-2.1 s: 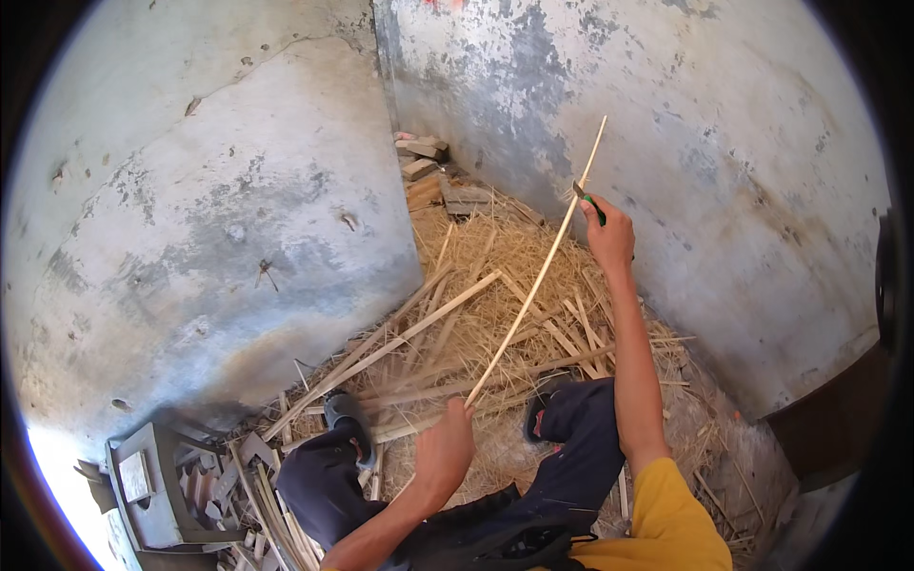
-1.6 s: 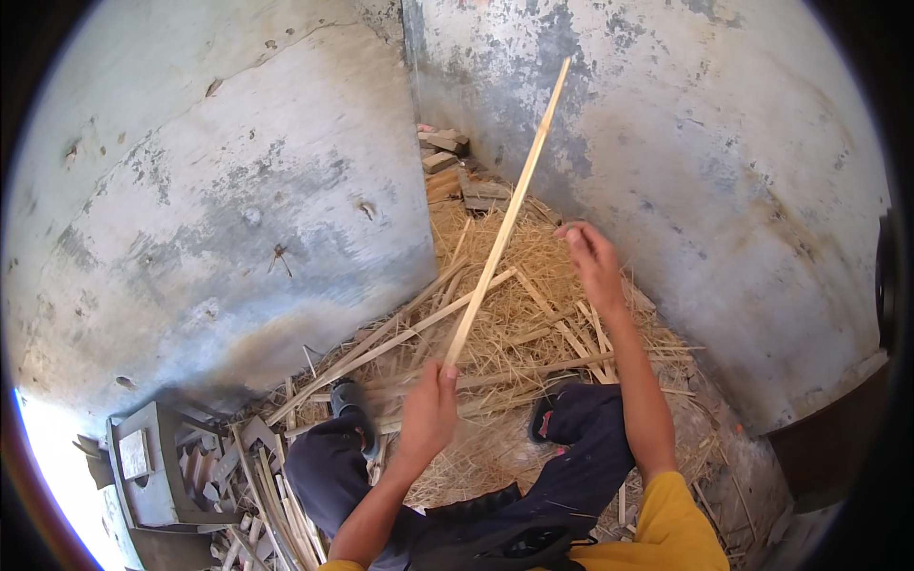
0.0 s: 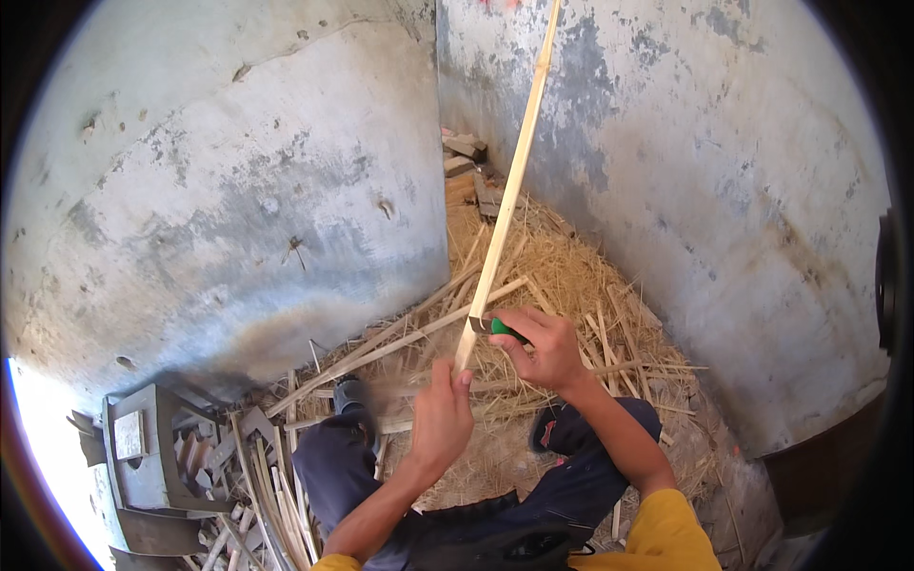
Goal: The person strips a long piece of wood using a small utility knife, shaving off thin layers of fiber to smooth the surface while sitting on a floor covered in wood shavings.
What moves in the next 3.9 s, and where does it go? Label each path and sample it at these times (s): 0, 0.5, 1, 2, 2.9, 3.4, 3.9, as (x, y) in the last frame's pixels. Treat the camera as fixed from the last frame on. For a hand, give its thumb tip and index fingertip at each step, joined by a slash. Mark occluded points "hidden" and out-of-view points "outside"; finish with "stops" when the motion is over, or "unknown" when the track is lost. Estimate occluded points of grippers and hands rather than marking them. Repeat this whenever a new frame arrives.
long pale bamboo strip: (498, 240) (516, 277) (517, 304) (479, 264) (476, 260) (467, 263) (474, 270)
green utility knife: (504, 330) (562, 259) (583, 233) (567, 319) (496, 347) (485, 346) (494, 331)
left hand: (465, 371)/(459, 368) (478, 398)/(468, 390) (461, 445)/(453, 439) (460, 354)/(451, 353) (458, 368)/(458, 368) (452, 369)/(441, 371) (456, 373)/(444, 377)
right hand: (494, 335)/(496, 313) (547, 258)/(551, 250) (567, 225)/(568, 224) (528, 295)/(526, 306) (484, 361)/(483, 336) (474, 358)/(471, 332) (480, 341)/(482, 316)

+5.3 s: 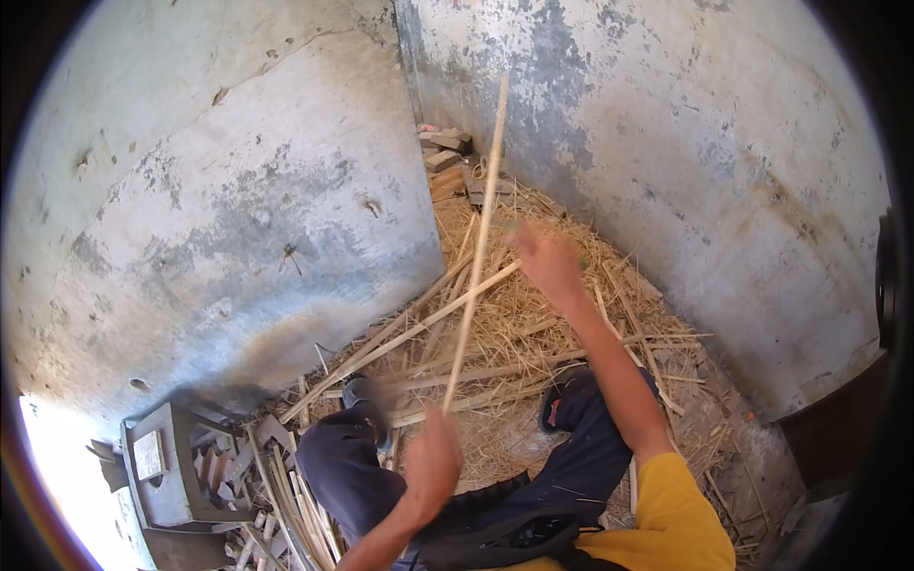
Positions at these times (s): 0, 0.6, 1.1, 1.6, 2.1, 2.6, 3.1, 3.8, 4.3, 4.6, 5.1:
long pale bamboo strip: (473, 293) (498, 290) (501, 296) (486, 295) (476, 289) (472, 281) (467, 293) (490, 307) (494, 310) (491, 311) (492, 323)
green utility knife: hidden (550, 259) (556, 263) (541, 269) (531, 278) (504, 291) (502, 286) (543, 226) (551, 219) (551, 221) (551, 263)
left hand: (454, 425)/(445, 428) (457, 417)/(445, 416) (493, 360)/(474, 344) (480, 350)/(478, 347) (467, 342)/(472, 360) (462, 344)/(465, 368) (464, 350)/(460, 368) (480, 373)/(469, 385) (486, 377)/(472, 386) (483, 377)/(469, 388) (486, 374)/(465, 378)
right hand: (519, 233)/(522, 226) (520, 245)/(513, 232) (521, 254)/(517, 236) (508, 279)/(507, 273) (509, 281)/(506, 274) (490, 298)/(494, 280) (489, 294)/(492, 275) (528, 225)/(530, 219) (535, 216)/(536, 205) (534, 215)/(532, 212) (530, 260)/(526, 262)

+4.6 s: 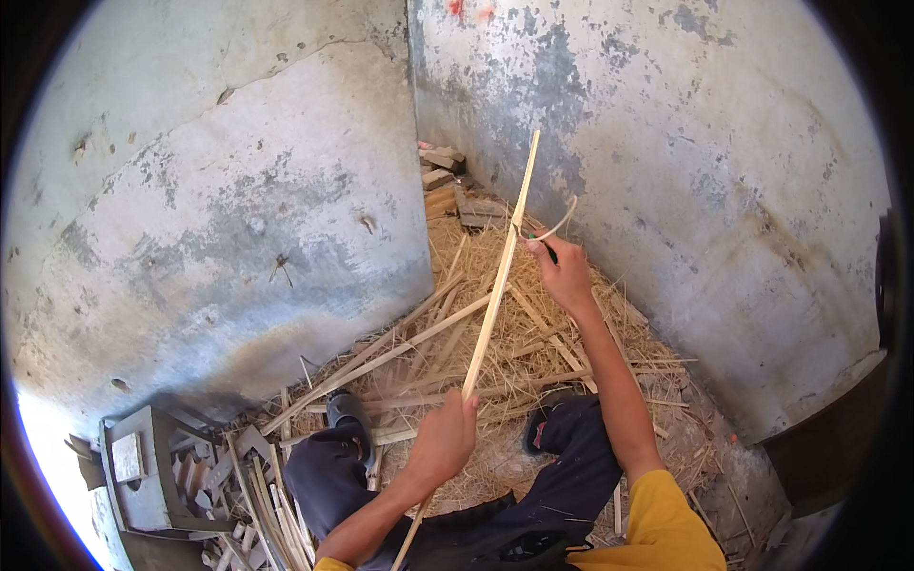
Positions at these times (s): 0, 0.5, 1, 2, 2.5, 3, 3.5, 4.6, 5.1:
long pale bamboo strip: (484, 335) (484, 347) (492, 343) (465, 344) (464, 338) (459, 338) (467, 343) (445, 351) (442, 353)
green utility knife: (546, 248) (544, 290) (581, 260) (517, 301) (520, 308) (529, 309) (517, 318) (481, 346) (478, 348)
left hand: (475, 400)/(460, 411) (477, 397)/(456, 400) (479, 401)/(458, 402) (476, 361)/(465, 341) (466, 354)/(473, 371) (463, 359)/(467, 380) (469, 355)/(479, 356) (453, 360)/(458, 384) (454, 367)/(452, 368)
right hand: (529, 242)/(527, 239) (523, 286)/(519, 288) (555, 253)/(560, 234) (497, 296)/(491, 289) (495, 297)/(484, 292) (492, 311)/(482, 293) (476, 333)/(478, 308) (479, 350)/(474, 343) (472, 355)/(479, 345)

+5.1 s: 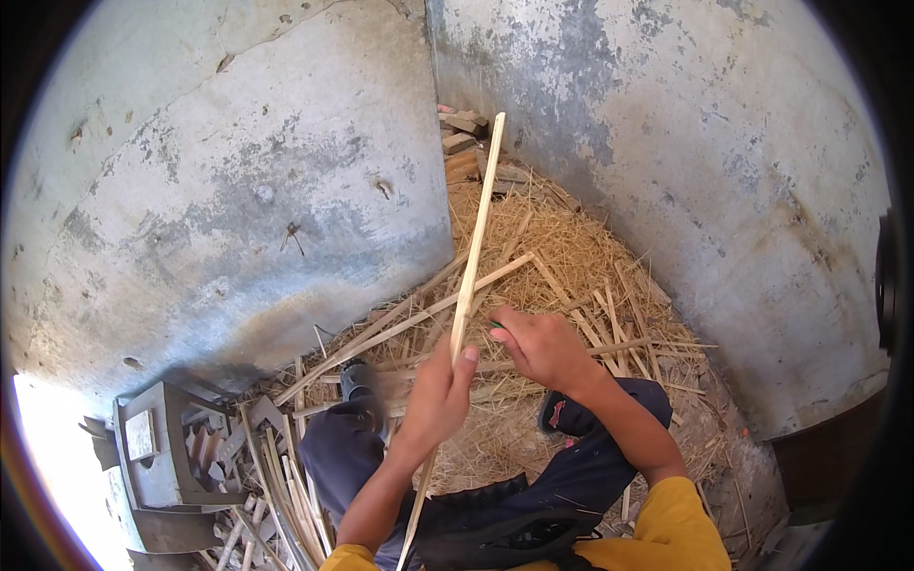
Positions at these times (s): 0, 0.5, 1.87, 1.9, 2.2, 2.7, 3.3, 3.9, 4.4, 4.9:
long pale bamboo strip: (458, 331) (461, 327) (482, 344) (482, 344) (489, 342) (485, 343) (528, 336) (518, 313) (527, 285) (477, 254)
green utility knife: (498, 327) (492, 333) (525, 315) (526, 315) (537, 312) (537, 309) (588, 273) (568, 285) (606, 271) (510, 332)
left hand: (472, 348)/(470, 347) (472, 354)/(462, 359) (463, 335)/(498, 373) (463, 335)/(498, 369) (404, 323)/(383, 310) (471, 353)/(484, 353) (490, 451)/(494, 448) (504, 409)/(498, 402) (485, 403)/(478, 420) (460, 360)/(456, 361)
right hand: (491, 335)/(499, 323) (480, 342)/(495, 333) (497, 309)/(488, 313) (497, 309)/(489, 313) (508, 303)/(501, 313) (510, 294)/(503, 305) (572, 248)/(558, 242) (538, 273)/(537, 259) (608, 230)/(588, 218) (489, 340)/(503, 322)

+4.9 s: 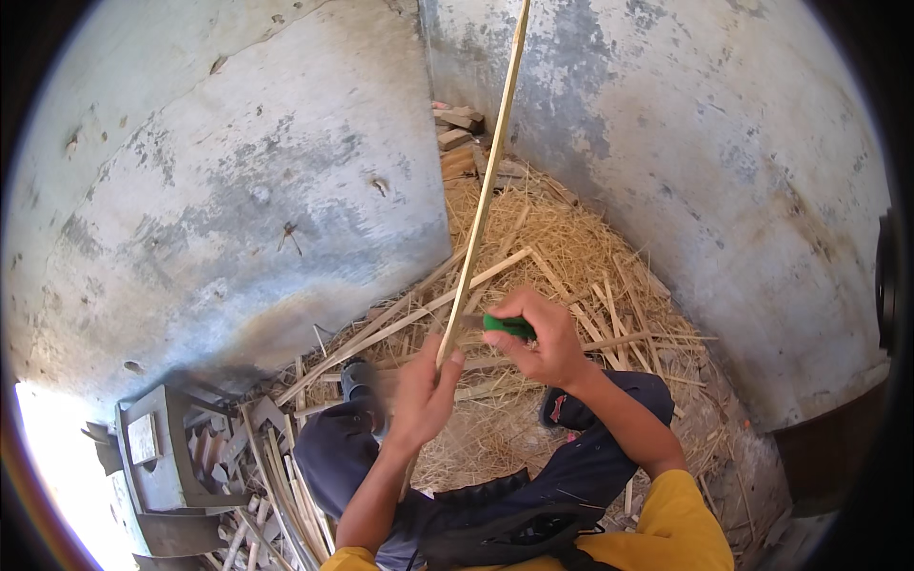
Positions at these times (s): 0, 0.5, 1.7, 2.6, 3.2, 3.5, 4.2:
long pale bamboo strip: (474, 250) (470, 247) (474, 252) (463, 272) (491, 323) (485, 334) (491, 322)
green utility knife: (508, 327) (492, 337) (500, 326) (502, 319) (579, 214) (565, 217) (573, 259)
left hand: (459, 356)/(454, 358) (466, 354)/(459, 344) (465, 353)/(455, 352) (459, 373)/(442, 377) (456, 456)/(441, 448) (453, 460)/(439, 464) (446, 460)/(443, 469)
right hand: (488, 335)/(500, 317) (478, 348)/(486, 330) (483, 338)/(488, 317) (486, 322)/(494, 302) (551, 217)/(559, 214) (547, 218)/(554, 211) (551, 225)/(547, 219)

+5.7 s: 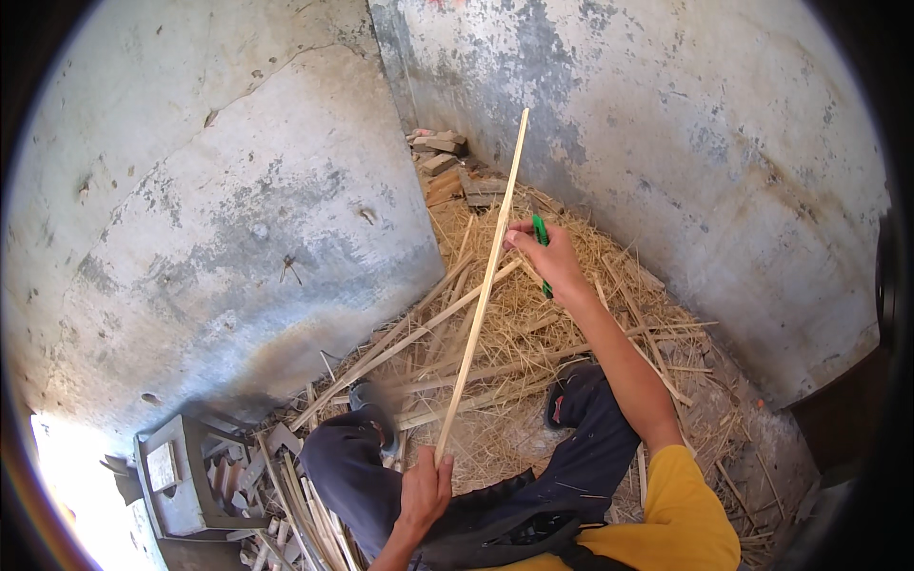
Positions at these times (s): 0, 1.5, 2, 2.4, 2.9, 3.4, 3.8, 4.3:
long pale bamboo strip: (476, 328) (423, 321) (480, 304) (451, 274) (443, 275) (456, 277) (452, 274) (445, 273)
green utility knife: (543, 248) (524, 264) (537, 266) (508, 291) (487, 341) (476, 351) stops
left hand: (449, 458)/(438, 456) (412, 439)/(429, 458) (442, 441)/(445, 445) (424, 415)/(430, 434) (416, 403)/(425, 443) (425, 410)/(438, 435) (427, 417)/(427, 431) (424, 424)/(423, 436)
right hand: (511, 236)/(508, 232) (489, 257)/(481, 241) (503, 246)/(497, 237) (499, 299)/(499, 280) (475, 355)/(477, 333) (472, 366)/(468, 356) stops

